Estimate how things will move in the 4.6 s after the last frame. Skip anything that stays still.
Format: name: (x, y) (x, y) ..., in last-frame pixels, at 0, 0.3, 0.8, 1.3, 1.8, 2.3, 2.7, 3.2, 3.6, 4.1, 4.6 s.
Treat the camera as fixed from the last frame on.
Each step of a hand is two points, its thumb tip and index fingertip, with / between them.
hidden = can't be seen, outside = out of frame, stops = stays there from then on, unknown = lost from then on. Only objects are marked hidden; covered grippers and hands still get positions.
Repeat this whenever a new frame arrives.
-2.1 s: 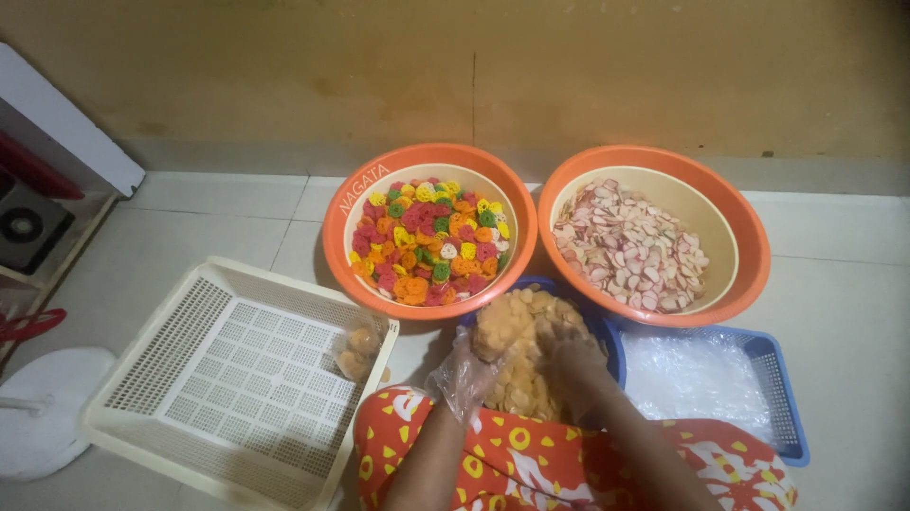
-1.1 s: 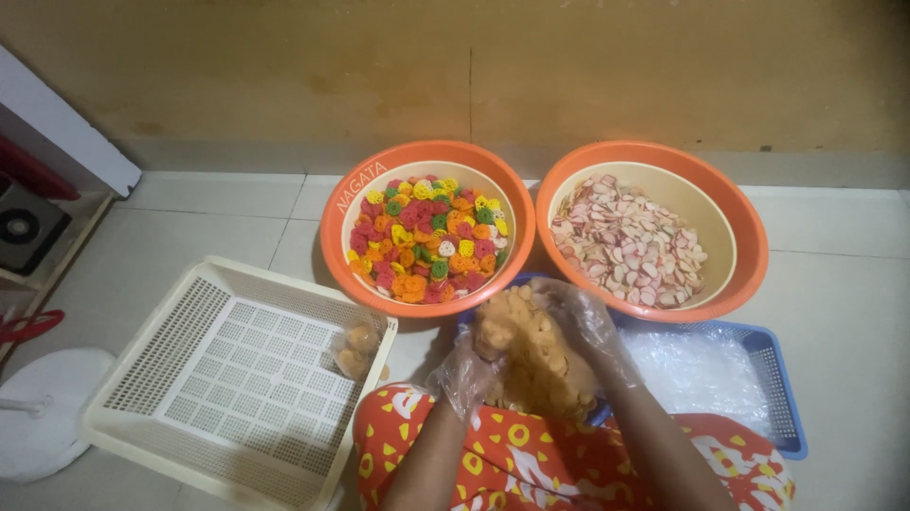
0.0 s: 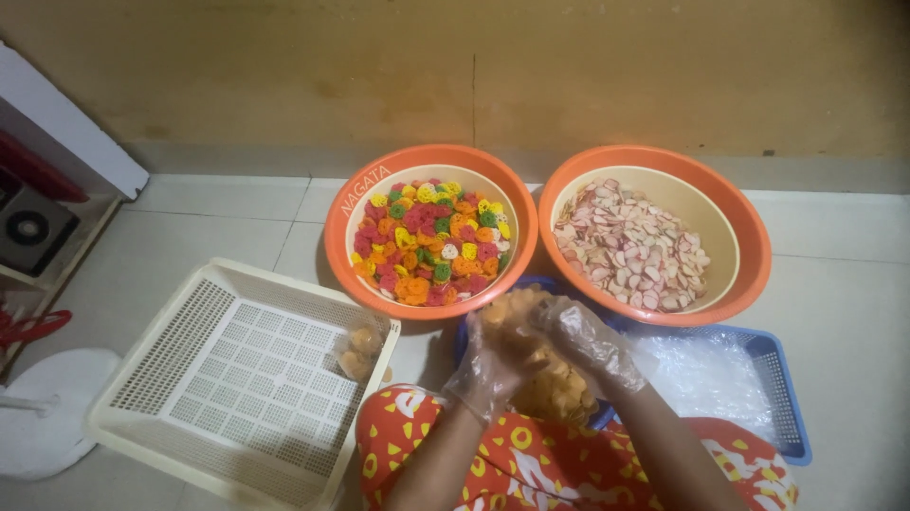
clear plastic bag of tan crackers: (509, 335) (513, 336) (514, 328) (522, 334) (523, 337) (475, 328) (341, 362) (258, 411) (308, 402) (309, 400) hidden
left hand: (476, 312)/(500, 306) (477, 315)/(504, 310) (487, 314)/(509, 305) (483, 308)/(513, 310) (497, 299)/(506, 300) (482, 289)/(477, 286) (372, 326)/(366, 325) (287, 357)/(293, 353) (331, 360)/(328, 370) (327, 363)/(321, 370) (367, 321)/(363, 321)
right hand: (534, 306)/(543, 318) (544, 308)/(552, 309) (539, 309)/(532, 318) (556, 304)/(544, 297) (539, 290)/(529, 290) (485, 302)/(490, 303) (407, 324)/(408, 324) (335, 343)/(329, 338) (340, 373)/(339, 362) (349, 355)/(352, 341) (430, 342)/(429, 330)

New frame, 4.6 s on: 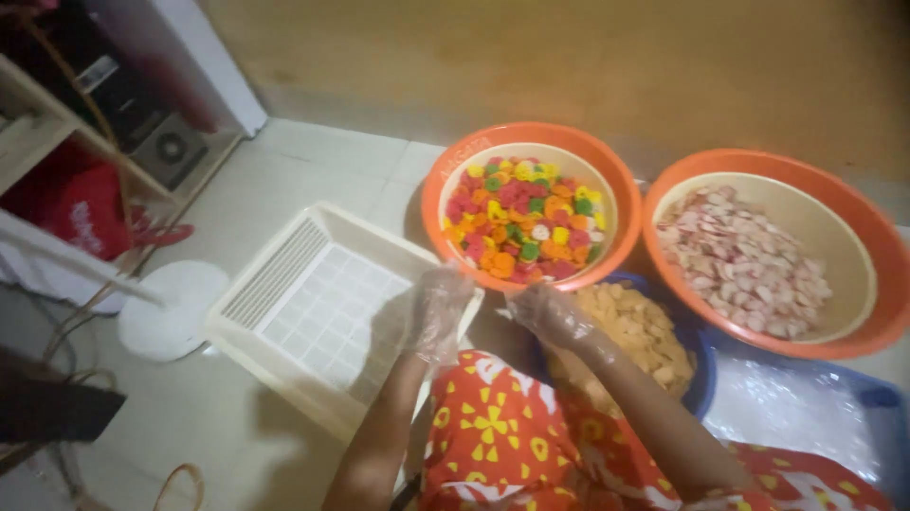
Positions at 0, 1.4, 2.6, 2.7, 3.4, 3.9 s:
clear plastic bag for tan crackers: hidden hidden (750, 378) (767, 371) (659, 357) (682, 342)
left hand: (468, 288)/(463, 288) (673, 354)/(674, 334) (636, 343)/(638, 341) (632, 331)/(635, 332) (623, 308)/(632, 317) (639, 317)/(640, 314)
right hand: (524, 322)/(525, 311) (730, 367)/(733, 352) (731, 311)/(746, 298) (734, 314)/(737, 291) (668, 333)/(681, 317) (701, 332)/(714, 300)

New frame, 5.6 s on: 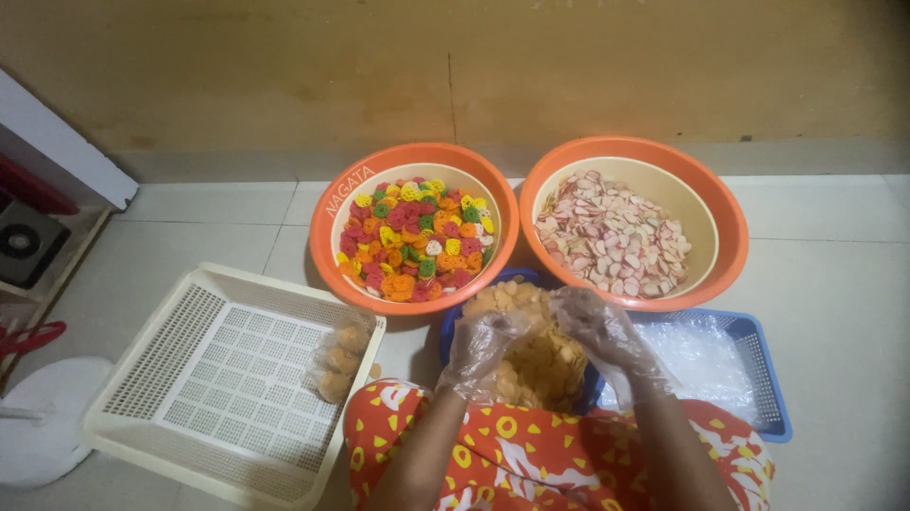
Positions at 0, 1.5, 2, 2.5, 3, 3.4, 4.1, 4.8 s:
clear plastic bag for tan crackers: (536, 334) (518, 335) (513, 330) (489, 327) (492, 325) (496, 325) (509, 323) (510, 317)
left hand: (502, 319)/(508, 325) (496, 300)/(491, 308) (491, 294)/(495, 305) (469, 295)/(462, 287) (470, 299)/(466, 290) (472, 297)/(467, 293) (476, 292)/(474, 292) (477, 287)/(474, 293)
right hand: (555, 326)/(553, 304) (530, 321)/(532, 297) (544, 316)/(535, 289) (520, 359)/(525, 342) (540, 359)/(546, 369) (524, 358)/(536, 357) (539, 311)/(539, 294) (518, 332)/(512, 315)

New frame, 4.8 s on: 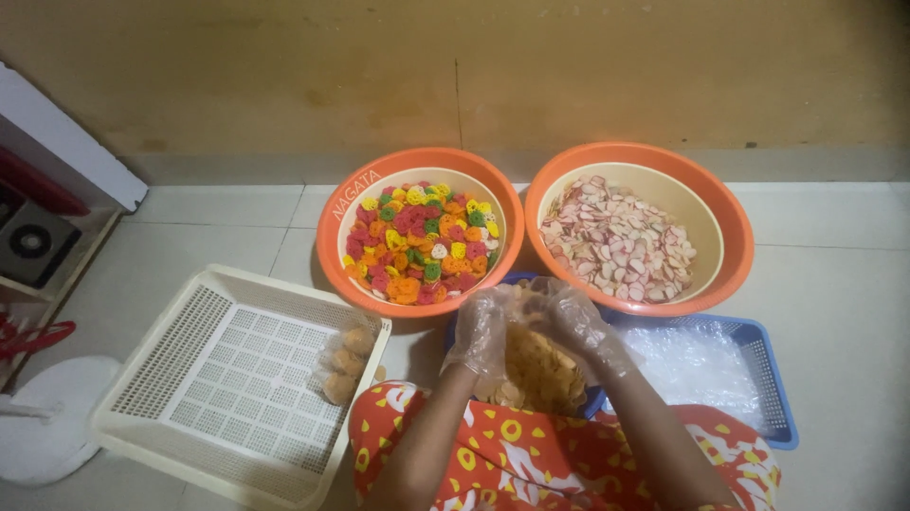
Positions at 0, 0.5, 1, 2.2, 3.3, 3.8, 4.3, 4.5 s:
clear plastic bag for tan crackers: (515, 321) (508, 321) (508, 323) (515, 322) (489, 320) (481, 319) (485, 322) (476, 328)
left hand: (482, 290)/(479, 296) (484, 291)/(480, 294) (490, 296)/(497, 295) (519, 292)/(515, 298) (463, 308)/(461, 305) (447, 313)/(470, 318) (493, 330)/(482, 318) (494, 342)/(470, 320)
right hand: (523, 335)/(517, 319) (524, 321)/(530, 314) (521, 354)/(515, 355) (505, 281)/(508, 289) (513, 311)/(514, 290) (507, 334)/(501, 290) (503, 329)/(504, 317) (528, 309)/(532, 309)

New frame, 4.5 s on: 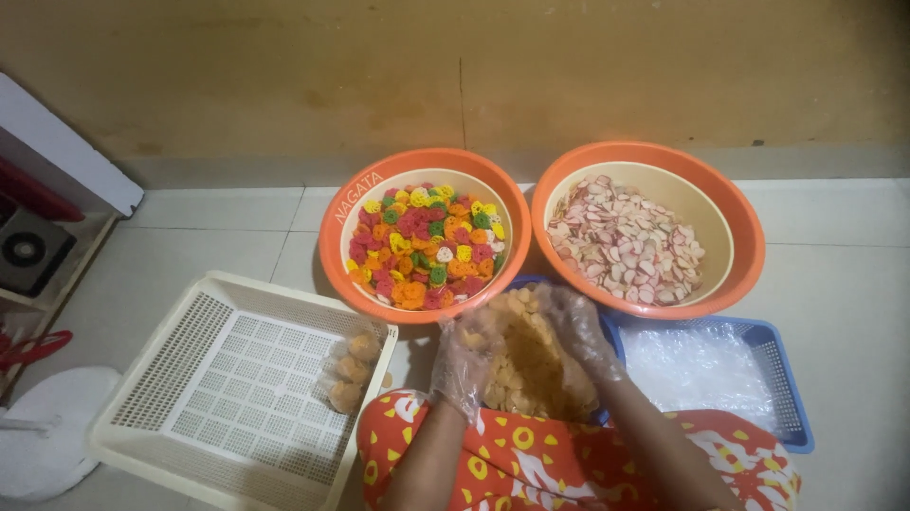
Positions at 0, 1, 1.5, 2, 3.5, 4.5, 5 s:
clear plastic bag for tan crackers: (479, 332) (474, 338) (474, 336) (479, 337) (497, 327) (489, 339) (491, 339)
left hand: (498, 346)/(474, 324) (470, 354)/(479, 328) (454, 322)/(460, 317) (486, 339)/(479, 330) (471, 377)/(481, 361) (479, 368)/(486, 355) (490, 362)/(493, 341)
right hand: (532, 313)/(536, 312) (526, 372)/(518, 357) (520, 394)/(495, 383) (523, 349)/(529, 324) (535, 308)/(526, 304) (540, 368)/(543, 369) (565, 327)/(565, 328)

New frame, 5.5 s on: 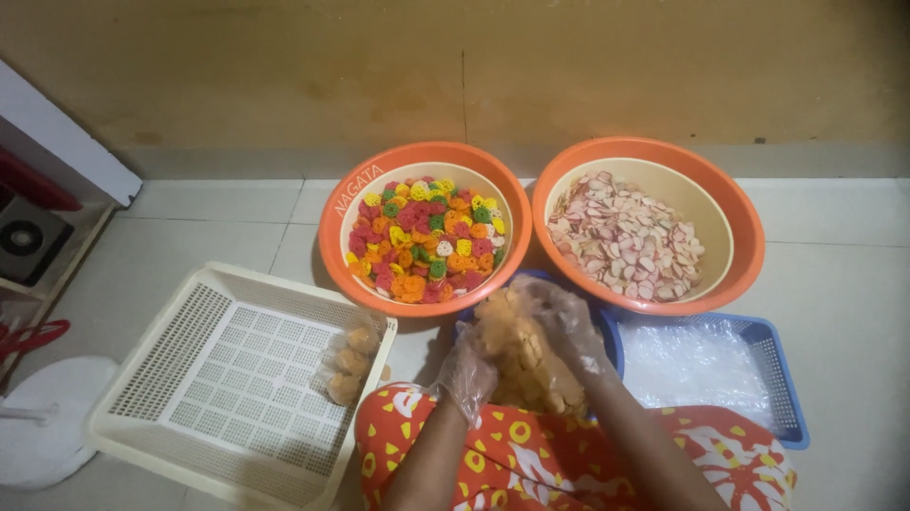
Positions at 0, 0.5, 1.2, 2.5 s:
left hand: (473, 362)/(478, 341) (456, 351)/(466, 332) (456, 359)/(471, 344) (472, 327)/(483, 319)
right hand: (522, 296)/(522, 277) (515, 371)/(528, 341) (539, 338)/(545, 351) (545, 302)/(543, 286)

